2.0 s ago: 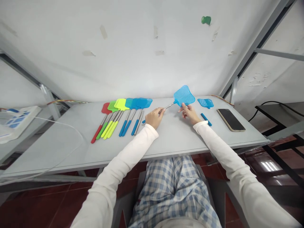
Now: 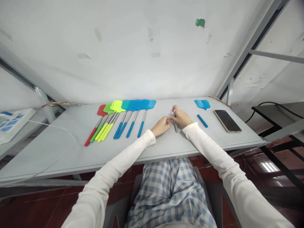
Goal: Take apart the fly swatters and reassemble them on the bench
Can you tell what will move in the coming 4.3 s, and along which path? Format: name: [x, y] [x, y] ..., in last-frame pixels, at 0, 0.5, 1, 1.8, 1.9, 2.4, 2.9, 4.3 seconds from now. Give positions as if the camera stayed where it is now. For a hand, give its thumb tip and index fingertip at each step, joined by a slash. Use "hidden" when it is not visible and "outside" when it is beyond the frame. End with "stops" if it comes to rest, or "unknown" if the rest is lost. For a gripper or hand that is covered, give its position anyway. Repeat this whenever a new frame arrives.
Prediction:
metal telescopic rod: [175, 122] [164, 114] [155, 112] [157, 113] [157, 113] [157, 112] [158, 112] [153, 109]
blue handle grip: [202, 120] [202, 120] [192, 119] [176, 116] [176, 116] [177, 114] [177, 114] [174, 112]
left hand: [171, 124]/[172, 121] [168, 116]/[166, 114] [158, 112]/[159, 112] [157, 112]/[161, 112] [157, 112]/[160, 112] [157, 110]/[161, 112] [156, 111]/[159, 111] [157, 107]/[160, 106]
right hand: [173, 116]/[171, 111] [179, 108]/[178, 109] [197, 116]/[193, 112] [179, 116]/[174, 114] [179, 115]/[174, 115] [180, 113]/[175, 113] [179, 113]/[174, 113] [175, 112]/[172, 111]

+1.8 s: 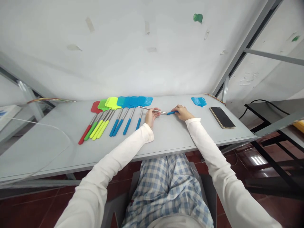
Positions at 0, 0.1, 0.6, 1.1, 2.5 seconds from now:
metal telescopic rod: [153, 110] [153, 110] [154, 109] [154, 109] [149, 105]

